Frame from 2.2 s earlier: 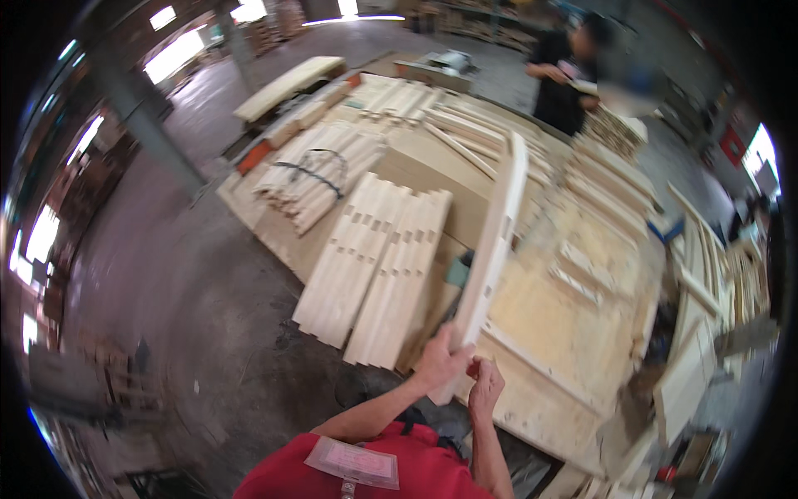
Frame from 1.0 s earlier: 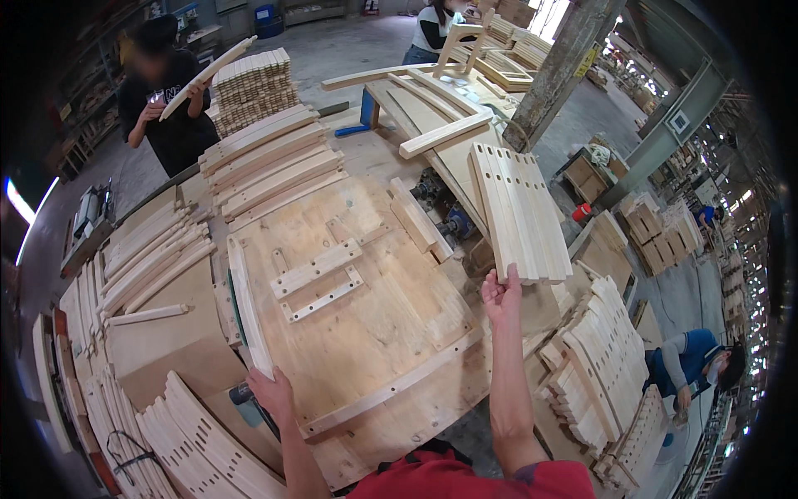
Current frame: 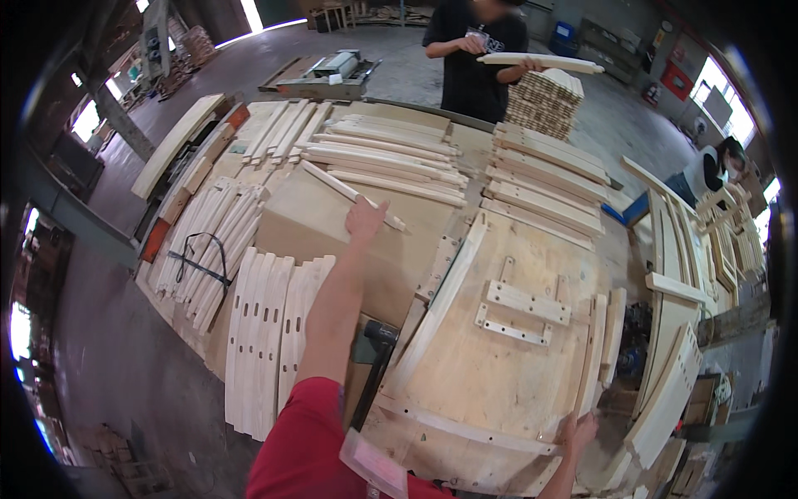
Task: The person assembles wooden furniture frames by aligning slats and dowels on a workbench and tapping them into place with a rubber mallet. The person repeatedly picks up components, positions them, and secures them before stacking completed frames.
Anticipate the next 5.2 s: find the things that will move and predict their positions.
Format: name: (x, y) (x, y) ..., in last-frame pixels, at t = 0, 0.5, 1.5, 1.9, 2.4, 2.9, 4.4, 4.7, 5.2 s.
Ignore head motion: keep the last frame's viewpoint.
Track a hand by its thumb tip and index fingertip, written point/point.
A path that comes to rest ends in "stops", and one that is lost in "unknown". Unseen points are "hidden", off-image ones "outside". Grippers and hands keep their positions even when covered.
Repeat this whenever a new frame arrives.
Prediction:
curved slotted wooden post: (439, 306) (439, 306) (462, 276) (469, 275) (467, 275) (469, 285) (464, 280) stops
thin wooden slat: (353, 196) (433, 273) (521, 318) stops
wide wooden rail with tenons: (536, 222) (536, 222) (536, 222) (536, 222) (536, 222) (536, 222) (536, 222) (537, 217) (548, 254)
left hand: (382, 206)/(364, 201) (459, 343)/(452, 311) (432, 336)/(431, 304) (436, 335)/(435, 305) (436, 334)/(434, 303) (442, 333)/(437, 303) (530, 316)/(530, 291) (531, 208)/(536, 194) (541, 257)/(539, 241)
right hand: (576, 415)/(591, 411) (535, 362)/(553, 340) (493, 309)/(500, 306) (471, 308)/(478, 299) (472, 306)/(479, 296) (491, 310)/(498, 299) (581, 327)/(586, 319) (571, 344)/(573, 336) (579, 301)/(592, 281)

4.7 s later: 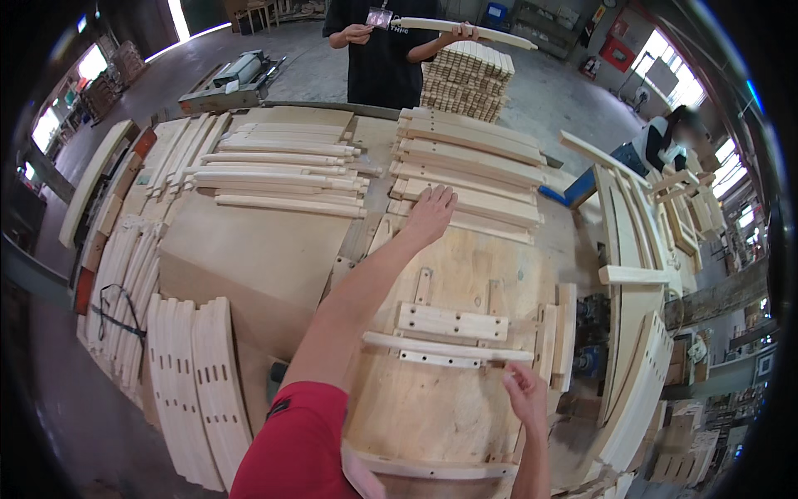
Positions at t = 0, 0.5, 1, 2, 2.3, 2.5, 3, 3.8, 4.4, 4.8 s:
curved slotted wooden post: (378, 240) (378, 240) (363, 313) (366, 317) (365, 329) stops
curved slotted wooden post: (542, 372) (542, 372) (542, 372) (542, 372) (542, 372) (552, 389) (541, 379) (536, 383) (535, 384) (537, 390)
wide wooden rail with tenons: (463, 222) (480, 265) (467, 287) (471, 300) (459, 293) (477, 306) (467, 301) stops
left hand: (450, 215)/(456, 196) (468, 272)/(465, 252) (372, 349)/(361, 325) (380, 378)/(364, 348) (467, 304)/(464, 273) (483, 315)/(479, 289) (479, 311)/(472, 287) (516, 363)/(513, 350) (519, 365)/(515, 350) (493, 381)/(498, 352)
right hand: (510, 378)/(514, 367) (518, 326)/(534, 301) (471, 304)/(472, 276) (462, 296)/(465, 289) (513, 370)/(538, 360) (530, 419)/(554, 411) (524, 415)/(549, 405) (517, 416)/(541, 406) (517, 418)/(542, 408) (507, 422)/(536, 411)

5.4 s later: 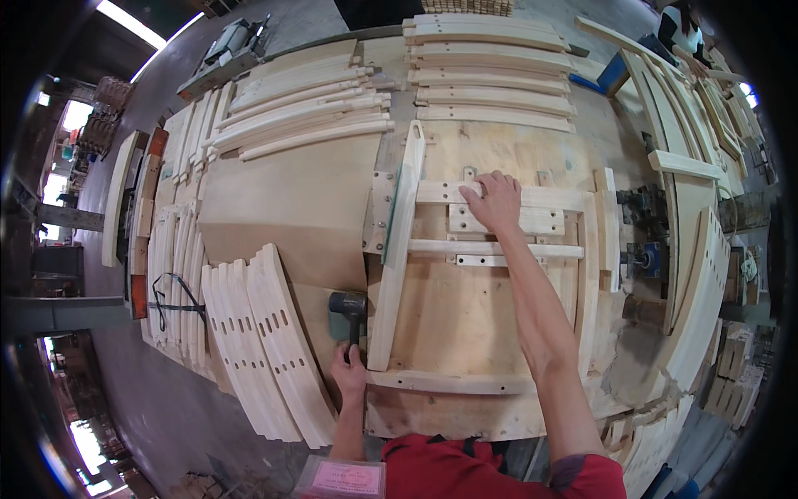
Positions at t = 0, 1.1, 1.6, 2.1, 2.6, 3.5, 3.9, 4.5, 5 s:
curved slotted wooden post: (397, 247) (397, 247) (397, 247) (397, 247) (397, 247) (397, 247) (399, 263) (406, 262) (406, 262)
curved slotted wooden post: (589, 284) (589, 284) (589, 284) (589, 284) (604, 294) (590, 301) (592, 304) (594, 298) (635, 308)
black rubber mallet: (350, 311) (484, 170) (366, 76) hidden (453, 21) (314, 310) (325, 319) stops
small green plate: (339, 326) (339, 326) (339, 326) (339, 326) (339, 326) (339, 326) (339, 326) (341, 335) (378, 199)
left hand: (355, 344)/(353, 343) (433, 221)/(414, 217) (411, 244)/(397, 246) (588, 172)/(570, 182) (496, 202)/(475, 199) (335, 356)/(329, 359) (399, 325)/(376, 310) (350, 356)/(357, 328) (374, 185)/(364, 188)
right hand: (465, 190)/(478, 181) (493, 178)/(494, 179) (493, 206)/(494, 206) (569, 255)/(593, 240) (584, 336)/(611, 318) (575, 341)/(604, 321) (573, 341)/(603, 320) (578, 341)/(607, 318) (510, 271)/(538, 239)

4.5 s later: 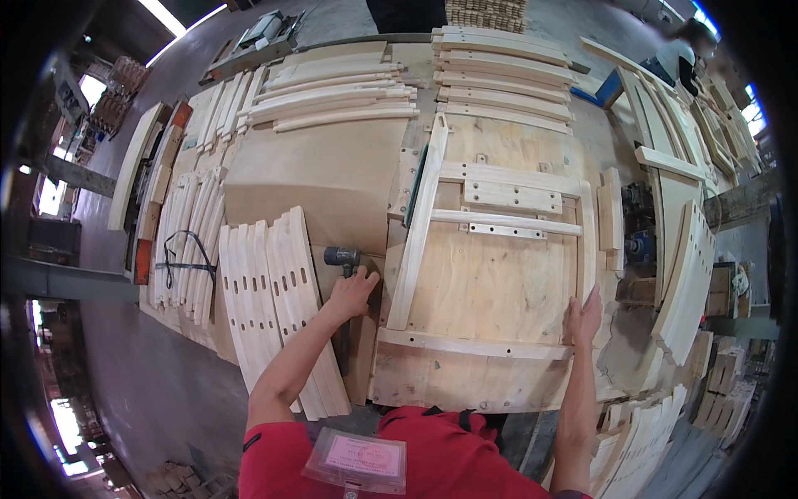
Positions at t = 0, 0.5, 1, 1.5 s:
curved slotted wooden post: (586, 259) (622, 258) stops
wide wooden rail with tenons: (510, 177) (510, 177) (525, 194) (516, 197)
small green plate: (364, 274) (411, 150) (444, 147) (433, 148)
left hand: (364, 306)/(374, 279) (412, 142)/(402, 145) (456, 151)/(446, 150) (446, 149)/(435, 153)
right hand: (573, 301)/(598, 282) (516, 226)/(539, 200) (496, 184)/(506, 173) (488, 184)/(498, 174)

